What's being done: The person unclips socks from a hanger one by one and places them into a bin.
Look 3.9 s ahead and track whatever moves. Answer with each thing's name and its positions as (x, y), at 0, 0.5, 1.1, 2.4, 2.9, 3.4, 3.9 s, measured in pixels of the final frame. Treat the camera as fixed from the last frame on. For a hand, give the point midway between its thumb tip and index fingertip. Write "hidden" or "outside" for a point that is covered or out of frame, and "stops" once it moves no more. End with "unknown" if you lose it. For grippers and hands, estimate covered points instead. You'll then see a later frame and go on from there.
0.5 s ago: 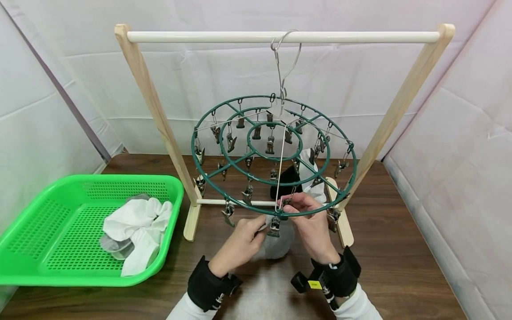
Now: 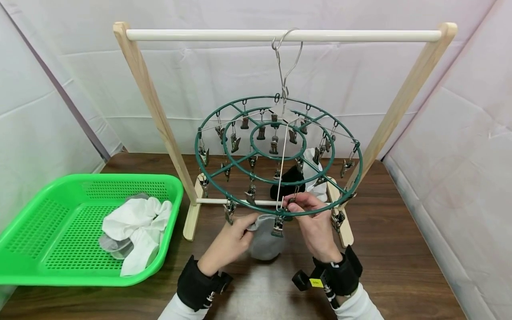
gray sock: (265, 238) (237, 230) (199, 211) (160, 213) stops
left hand: (260, 226) (230, 217) (194, 197) (135, 200) (151, 201) (171, 204) (185, 211)
right hand: (291, 202) (292, 203) (293, 203) (291, 204) (285, 203) (302, 193) (307, 169)

